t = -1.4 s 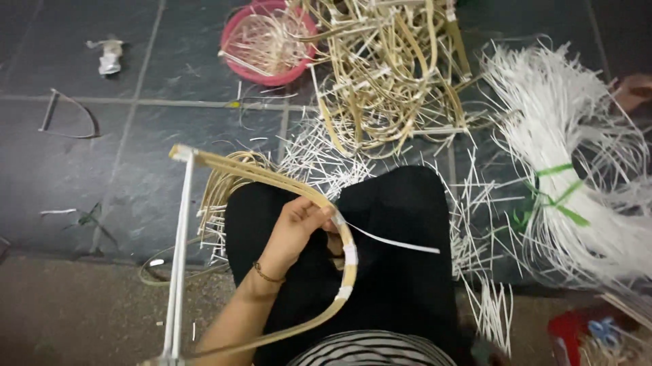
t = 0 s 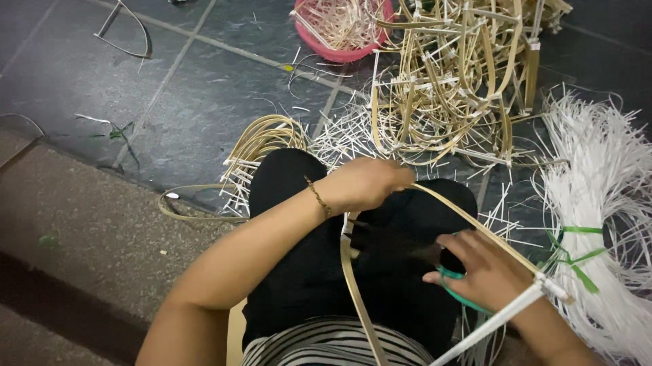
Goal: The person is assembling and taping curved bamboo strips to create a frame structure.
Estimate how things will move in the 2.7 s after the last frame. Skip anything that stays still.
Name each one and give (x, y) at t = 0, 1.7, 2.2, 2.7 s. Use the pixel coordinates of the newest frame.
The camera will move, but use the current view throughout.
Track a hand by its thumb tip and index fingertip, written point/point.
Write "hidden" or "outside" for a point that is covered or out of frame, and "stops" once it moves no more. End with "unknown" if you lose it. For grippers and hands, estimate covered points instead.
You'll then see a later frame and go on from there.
pair of curved bamboo frames with white crossbars: hidden (263, 154) (265, 148) (352, 194)
left hand: (397, 190)/(407, 185) (229, 176)/(226, 173) (231, 157)/(231, 157) (297, 176)/(298, 178)

